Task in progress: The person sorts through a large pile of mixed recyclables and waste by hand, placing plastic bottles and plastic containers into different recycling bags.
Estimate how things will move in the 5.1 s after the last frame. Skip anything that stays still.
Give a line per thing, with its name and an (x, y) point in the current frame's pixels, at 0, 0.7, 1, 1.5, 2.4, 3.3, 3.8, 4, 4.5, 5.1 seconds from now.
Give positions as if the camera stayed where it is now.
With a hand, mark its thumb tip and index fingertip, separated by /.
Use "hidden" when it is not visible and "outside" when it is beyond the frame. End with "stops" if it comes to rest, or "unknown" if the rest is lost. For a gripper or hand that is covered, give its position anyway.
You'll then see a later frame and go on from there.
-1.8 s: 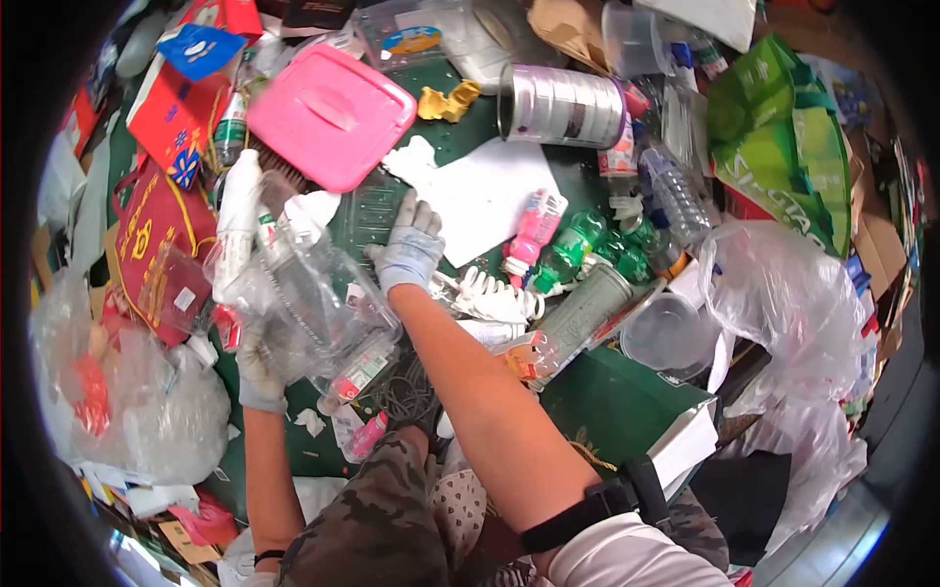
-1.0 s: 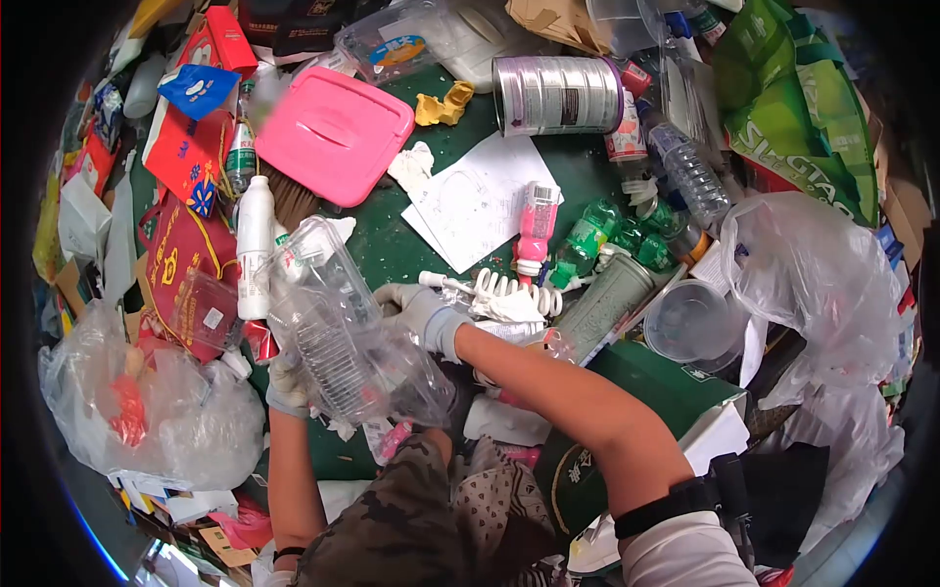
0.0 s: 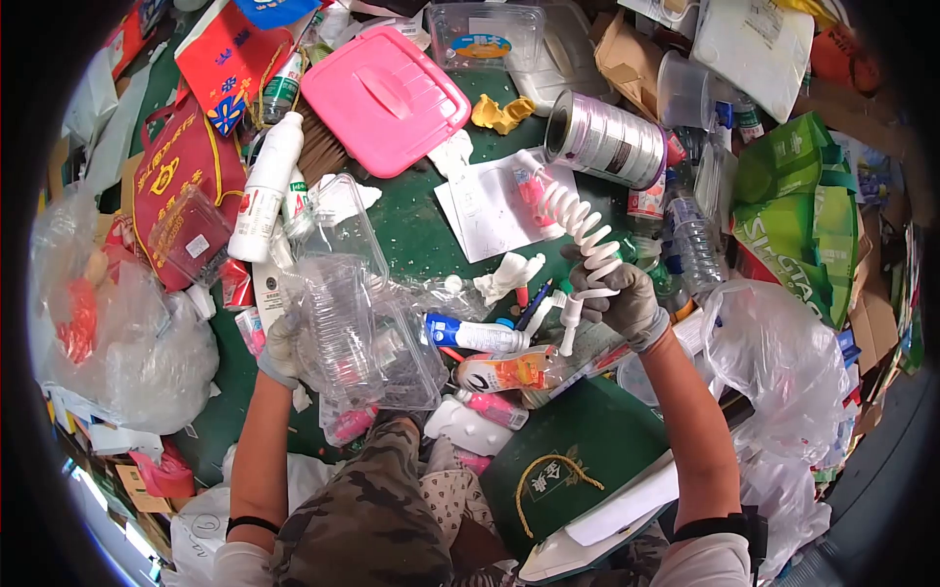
stack of clear clamshell containers: (357, 330) (331, 332) (313, 327) (335, 324) (497, 319) (424, 285) (99, 488) hidden hidden hidden
white spiral plastic hanger: (583, 235) (621, 217) (613, 162) stops
white bottle with blue label: (470, 335) (470, 335) (470, 335) (516, 212) (476, 158) stops
orange and white drink bottle: (510, 371) (510, 371) (510, 371) (511, 329) (444, 258) stops
clear round plastic tub: (658, 372) (658, 372) (658, 372) (658, 372) (658, 372) (512, 311) (739, 395) (622, 514) hidden outside
left hand: (294, 312)/(325, 288) (266, 315)/(301, 294) (252, 313)/(285, 288) (259, 312)/(286, 290) (427, 321)/(436, 272) (423, 311)/(427, 270) (85, 450)/(83, 361) unknown
right hand: (614, 279)/(566, 252) (649, 236)/(619, 223) (509, 302)/(514, 272) (541, 316)/(528, 265) (594, 314)/(594, 268) (568, 271)/(563, 248) (763, 492)/(743, 440) outside/(652, 580) outside outside

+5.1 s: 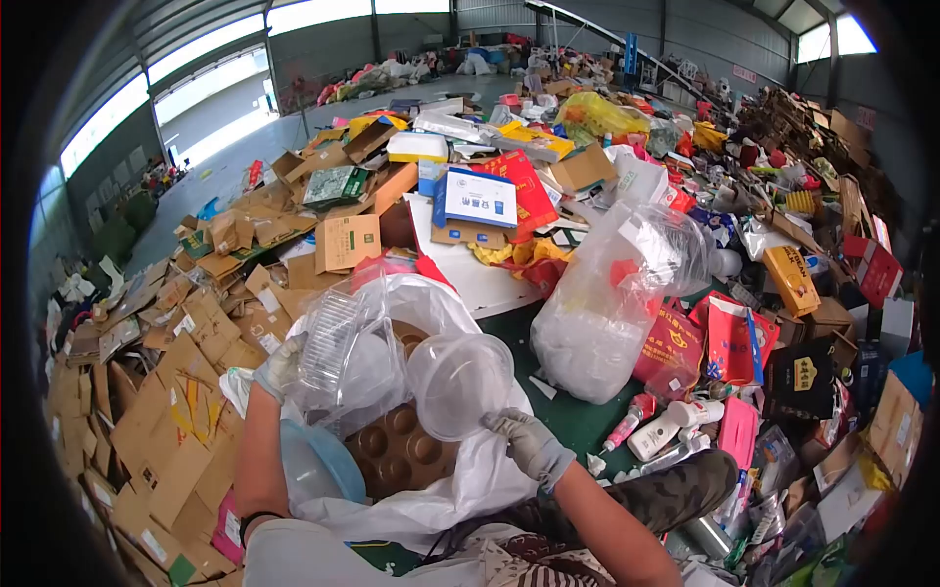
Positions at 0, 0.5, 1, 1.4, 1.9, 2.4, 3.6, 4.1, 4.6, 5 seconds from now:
stack of clear clamshell containers: (350, 352) (443, 422) (513, 439) stops
white woven sack: (411, 418) (446, 427) (461, 432) (485, 390) (649, 415) (558, 402) (720, 423) (711, 390) (786, 411) (793, 384)
left hand: (303, 337)/(317, 332) (409, 398)/(426, 371) (371, 322)/(358, 279) (391, 251)/(403, 255) (639, 180)/(644, 183) (518, 330)/(492, 305) (713, 294)/(700, 285) (694, 398)/(687, 397) (746, 364)/(739, 365) (744, 351)/(737, 351)
right hand: (491, 416)/(490, 416) (561, 427)/(565, 398) (627, 407)/(634, 375) (714, 369)/(717, 349) (796, 416)/(802, 392) (714, 504)/(721, 480) (752, 558)/(765, 526) (774, 485)/(781, 445) (856, 454)/(858, 450) (848, 381)/(846, 375)

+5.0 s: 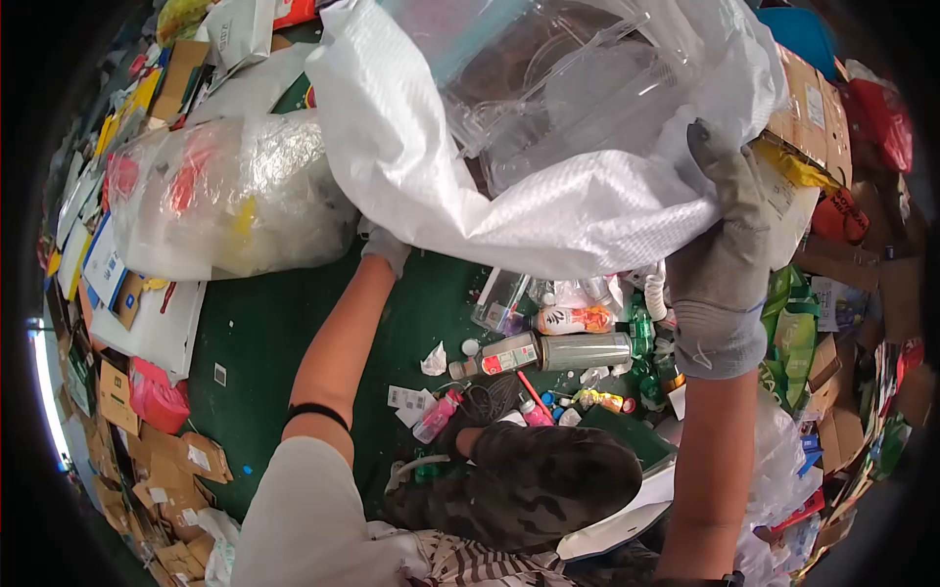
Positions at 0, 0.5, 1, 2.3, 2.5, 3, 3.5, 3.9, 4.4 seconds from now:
white woven sack: (543, 139) (499, 152) (538, 203) (536, 247) stops
dark green gift bag with papers: (624, 492) (624, 492) (624, 492) (632, 501) (655, 518) outside outside outside outside
left hand: (388, 152)/(390, 149) outside (324, 225)/(305, 150) (620, 547)/(684, 562) (675, 445)/(715, 442) (659, 417)/(680, 395) (650, 417)/(660, 401) (604, 378)/(605, 361) (677, 426)/(678, 411)
right hand: (724, 162)/(703, 124) (835, 83)/(801, 79) (748, 466)/(732, 420) (654, 528)/(662, 516) (678, 541)/(686, 527) outside outside outside outside

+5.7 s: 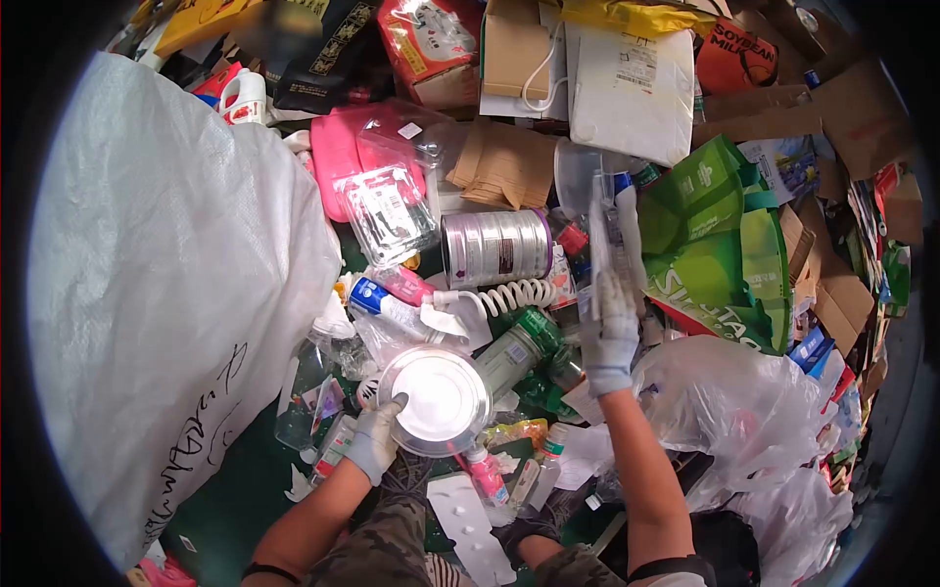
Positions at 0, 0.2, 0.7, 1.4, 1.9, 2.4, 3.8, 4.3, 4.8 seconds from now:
round clear plastic lid: (433, 399) (433, 389) (418, 384) (396, 374) (380, 365) (389, 391) (513, 492) hidden hidden
clear rectangular plastic tray: (609, 249) (441, 411) (399, 382) (379, 371) (365, 362) (379, 380) (513, 516) hidden hidden
translucent round plastic bowl: (580, 176) (580, 176) (579, 166) (407, 394) (420, 456) (443, 471) (552, 488) hidden hidden
green Tsingtao tote bag: (712, 247) (712, 247) (712, 247) (712, 247) (712, 247) (796, 315) (775, 308) stops
left hand: (405, 396)/(402, 381) (403, 382)/(410, 369) (392, 386)/(377, 371) (333, 371)/(374, 361) (358, 397)/(346, 356) (356, 417)/(356, 384) (480, 477)/(505, 462) unknown
right hand: (580, 313)/(594, 278) (466, 433)/(449, 401) (549, 191)/(597, 147) (462, 399)/(456, 367) (489, 388)/(499, 329) (841, 388)/(850, 380) (553, 522)/(551, 497) unknown

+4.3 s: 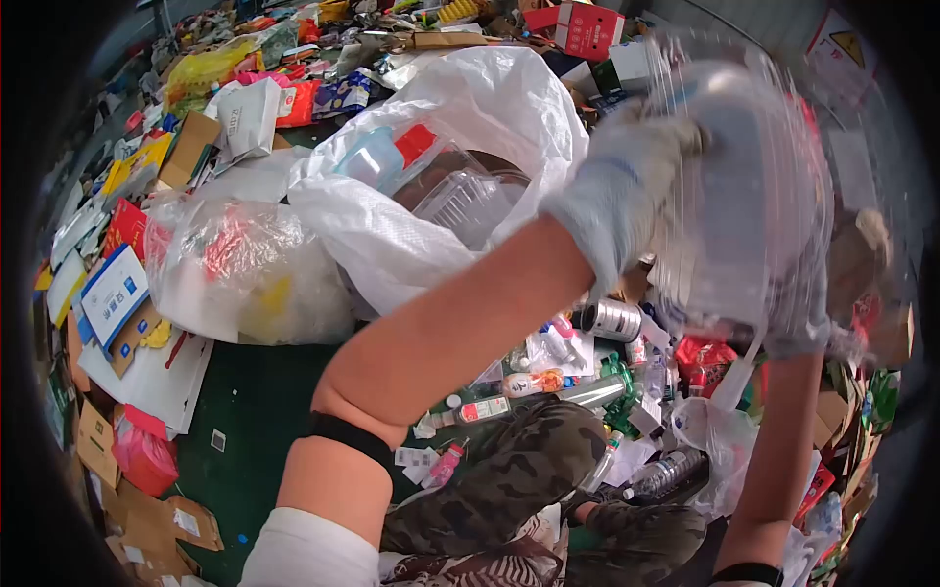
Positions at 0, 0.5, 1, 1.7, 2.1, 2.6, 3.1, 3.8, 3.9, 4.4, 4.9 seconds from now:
translucent white plastic bag: (717, 448) (717, 448) (717, 448) (717, 448) (717, 448) (717, 448) (664, 361) (632, 346) stops
clear clamshell with blue-orange label: (567, 283) (567, 283) (567, 283) (567, 283) (567, 283) (567, 283) (567, 283) (578, 290) (567, 307) (540, 333) (549, 348)
clear clamshell with small white sticker: (578, 250) (578, 250) (578, 250) (578, 250) (578, 250) (578, 250) (578, 250) (578, 250) (578, 250) (575, 248) (598, 273)
white moulded foam tray: hidden hidden hidden (567, 456) (608, 380) (607, 362) stops
small pink bottle: (442, 467) (442, 467) (442, 467) (450, 452) (479, 393) (469, 381) (461, 371) stops
glass bottle with red-white label: (473, 411) (473, 411) (473, 411) (473, 411) (508, 390) (535, 369) hidden hidden hidden hidden hidden

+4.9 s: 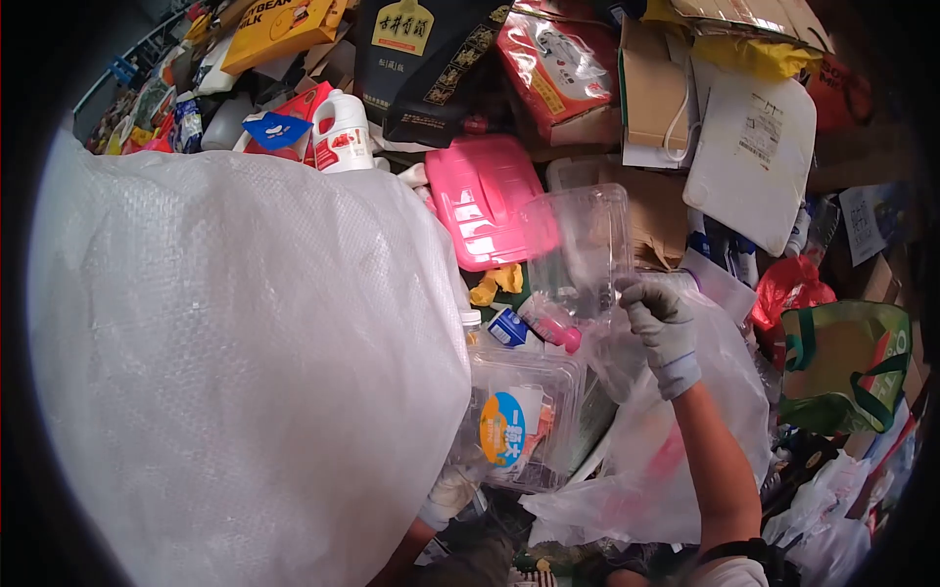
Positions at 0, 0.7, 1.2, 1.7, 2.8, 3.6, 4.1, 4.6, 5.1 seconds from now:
white woven sack: (250, 367) (250, 367) (250, 367) (250, 367) (164, 341) (215, 223) (214, 283) stops
translucent white plastic bag: (668, 418) (670, 436) (894, 412) (867, 499) hidden (848, 522) stops
clear clamshell with blue-orange label: (517, 421) (563, 498) hidden hidden hidden hidden hidden hidden hidden
clear clamshell with small white sticker: (580, 249) (603, 485) hidden hidden hidden hidden hidden hidden hidden
large clear water bottle: (732, 515) (732, 515) (732, 515) (732, 515) (732, 515) (732, 515) (732, 515) (735, 521) (768, 507)
left hand: (491, 463)/(480, 426) outside/(540, 541) unknown
right hand: (626, 307)/(621, 300) (712, 502)/(768, 475) unknown

